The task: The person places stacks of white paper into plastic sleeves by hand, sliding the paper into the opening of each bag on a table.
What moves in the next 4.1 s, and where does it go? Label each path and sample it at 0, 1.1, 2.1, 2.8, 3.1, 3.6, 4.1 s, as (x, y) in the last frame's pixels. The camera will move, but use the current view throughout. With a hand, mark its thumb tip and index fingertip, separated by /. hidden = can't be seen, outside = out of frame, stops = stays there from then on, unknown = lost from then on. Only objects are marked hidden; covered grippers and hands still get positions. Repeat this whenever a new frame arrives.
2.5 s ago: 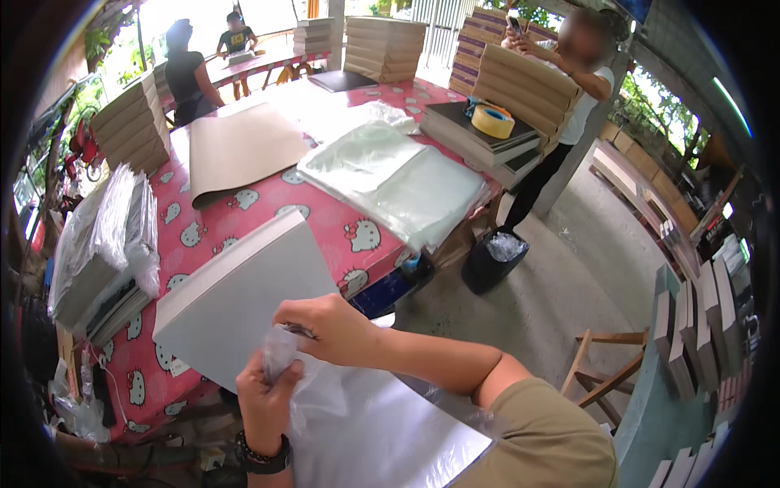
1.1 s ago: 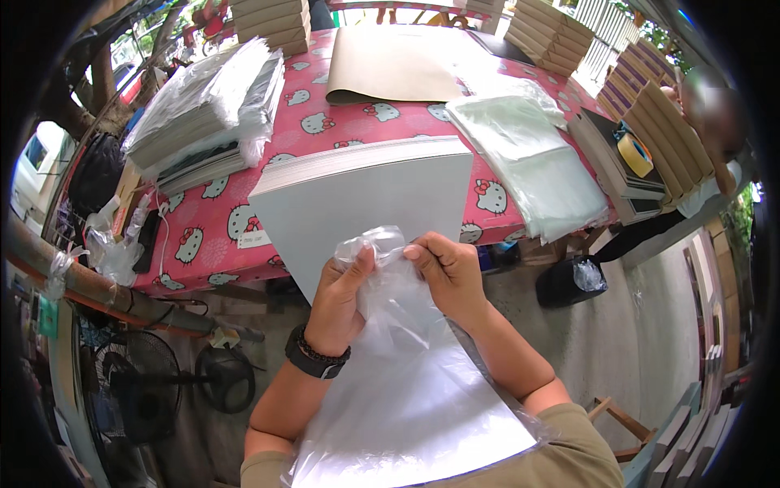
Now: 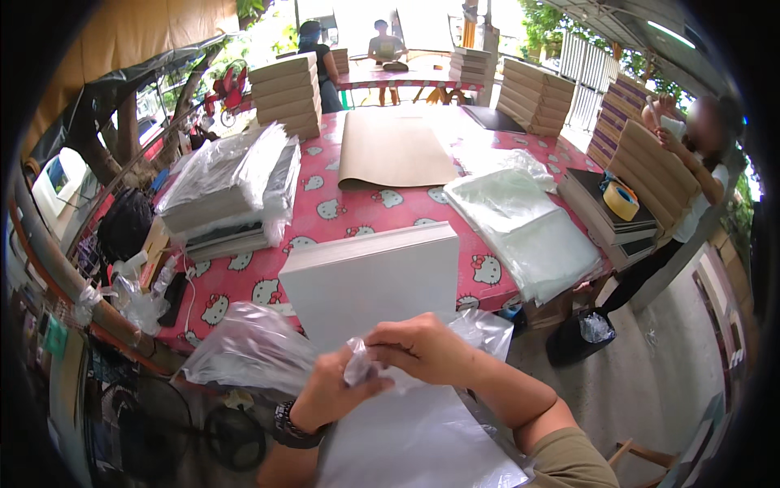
white and black paper board: (372, 296) (372, 296) (391, 345) (411, 453) stops
clear plastic sleeve: (353, 360) (387, 376) (392, 325) (417, 454) stops
clear plastic sleeve: hidden hidden (295, 384) (269, 385) (260, 385) (345, 332) (379, 338)
left hand: (379, 379)/(367, 356) (279, 401)/(297, 381) (273, 327)/(277, 319) (330, 387)/(321, 380) (220, 348)/(213, 338) (336, 287)/(359, 258) (352, 296)/(370, 296)
right hand: (378, 355)/(372, 346) (501, 345)/(467, 348) (478, 285)/(469, 283) (456, 354)/(460, 351) (459, 383)/(443, 389) (395, 329)/(388, 314) (392, 300)/(392, 303)

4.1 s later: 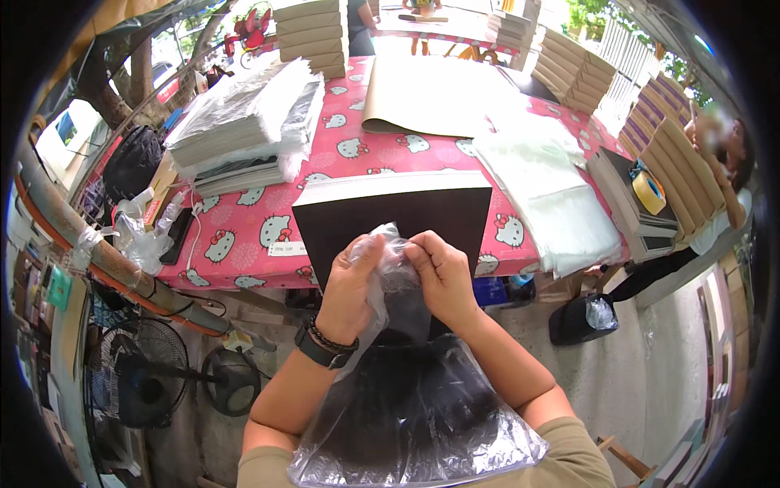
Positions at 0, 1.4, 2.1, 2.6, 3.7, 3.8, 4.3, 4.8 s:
black and white paper board: (396, 238) (396, 238) (398, 296) (391, 357) (416, 408) stops
clear plastic sleeve: (392, 287) (413, 289) (407, 258) (398, 356) (424, 415) stops
left hand: (369, 237)/(389, 239) (279, 278)/(290, 239) (285, 269)/(291, 260) (327, 352)/(331, 351) (352, 349)/(353, 346) stops
right hand: (412, 246)/(412, 249) (512, 257)/(504, 240) (492, 247)/(485, 246) (462, 329)/(465, 320) (564, 260)/(566, 255) (560, 256)/(562, 251) (575, 241)/(573, 238) (554, 241)/(559, 238)

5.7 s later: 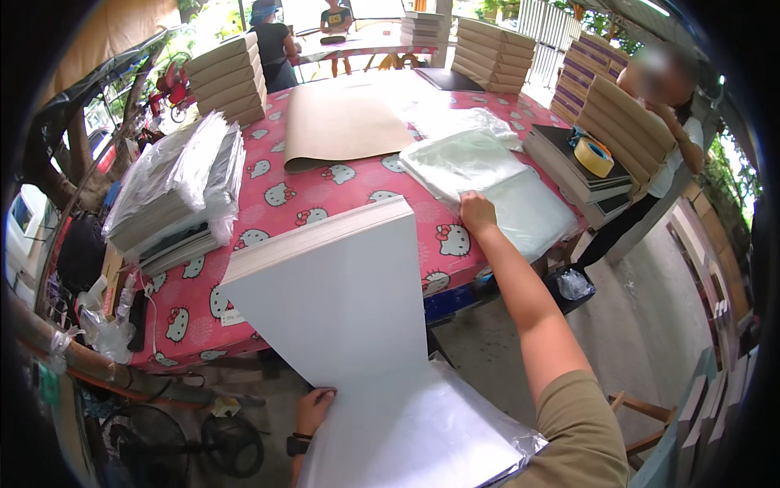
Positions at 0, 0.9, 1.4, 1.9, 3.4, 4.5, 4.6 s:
clear plastic sleeve: hidden hidden hidden hidden (497, 201) (375, 363) (372, 362)
left hand: (331, 394)/(333, 391) (326, 393)/(330, 393) (326, 393)/(330, 392) (326, 393)/(330, 392) (325, 394)/(326, 392) (325, 322)/(332, 316) (326, 320)/(333, 313)
right hand: (463, 205)/(465, 200) (468, 224)/(478, 208) (494, 215)/(493, 213) (498, 242)/(502, 237) (554, 196)/(552, 196) (360, 312)/(365, 311) (360, 311)/(366, 311)

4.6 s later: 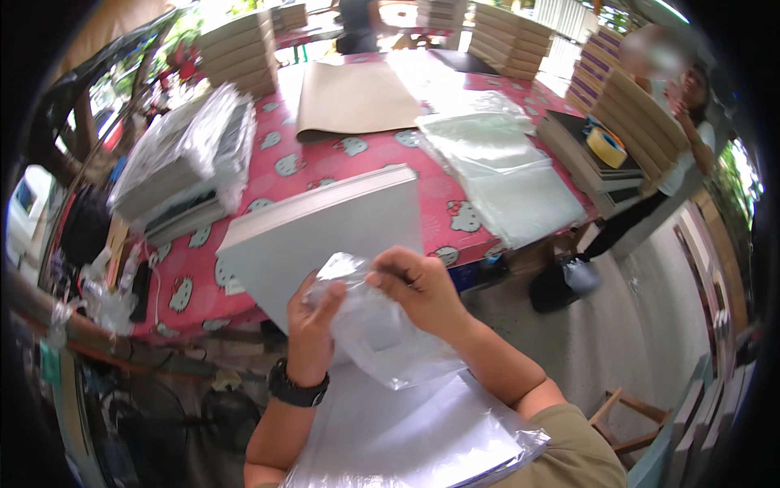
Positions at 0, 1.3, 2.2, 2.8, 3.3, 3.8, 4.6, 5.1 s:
white and black paper board: (317, 240) hidden hidden (343, 277) (339, 279) (339, 284) (324, 264) (324, 264)
clear plastic sleeve: (380, 329) (439, 301) (442, 314) (411, 325) (412, 325) (408, 326) (394, 328) (373, 333)
crinkled pack of plastic sleeves: (481, 104) (477, 102) (494, 34) (470, 125) (481, 117) (470, 127) stops
left hand: (335, 284)/(343, 278) (360, 321)/(342, 320) (356, 326)/(339, 325) (357, 320)/(339, 322) (356, 322)/(337, 325) (352, 325)/(333, 327) (362, 286)/(366, 294) (317, 284)/(351, 292)
right hand: (371, 276)/(376, 277) (438, 118)/(446, 113) (535, 18)/(539, 14) (441, 155)/(457, 142) (471, 136)/(480, 128) (505, 182)/(522, 173) (392, 289)/(393, 271) (371, 281)/(378, 288)

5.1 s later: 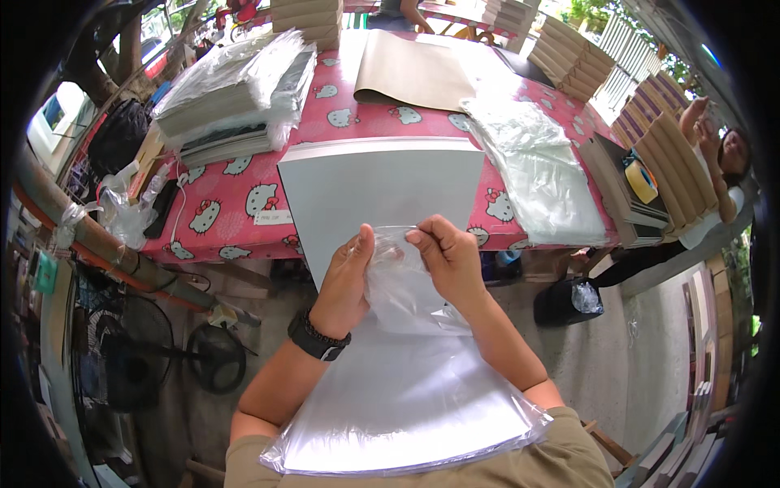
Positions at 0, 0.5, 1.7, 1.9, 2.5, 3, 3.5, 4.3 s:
white and black paper board: (372, 207) (372, 207) (372, 207) (372, 207) (387, 237) (384, 260) (372, 331) (411, 376)
clear plastic sleeve: (405, 283) (415, 278) (387, 324) (420, 303) (389, 210) (385, 252) (379, 330) (447, 387)
clear plastic sleeve: hidden hidden hidden hidden (294, 285) (296, 312) (302, 302) (316, 277)
left hand: (366, 222)/(395, 239) (236, 276)/(245, 270) (244, 294)/(282, 283) (286, 335)/(321, 329) (271, 176)/(259, 142) (270, 267)/(280, 265) (311, 320)/(312, 325) (359, 251)/(375, 219)
right hand: (414, 234)/(418, 243) (585, 213)/(573, 212) (485, 338)/(455, 330) (531, 250)/(509, 243) (490, 172)/(488, 163) (487, 245)/(477, 238) (447, 294)/(447, 286) (366, 283)/(364, 265)

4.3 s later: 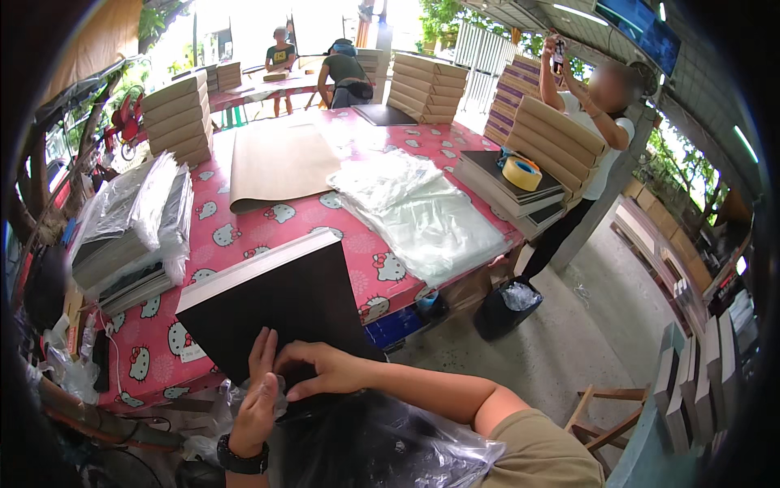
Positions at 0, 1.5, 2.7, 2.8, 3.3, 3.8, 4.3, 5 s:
clear plastic sleeve: (244, 403) (265, 391) (274, 386) (283, 388) (284, 383) (274, 385) (330, 378) (355, 386)
left hand: (266, 372)/(274, 335) (274, 382)/(275, 385) (282, 388)/(282, 390) (283, 388)/(282, 383) (270, 387)/(277, 397) (256, 384)/(270, 376) (265, 408)/(259, 389) (236, 443)/(275, 431)
right hand: (291, 391)/(284, 375) (297, 382)/(300, 375) (298, 370)/(299, 365) (299, 370)/(296, 363) (296, 366)/(301, 366) (304, 360)/(307, 365) (390, 285)/(378, 299) (416, 312)/(384, 312)

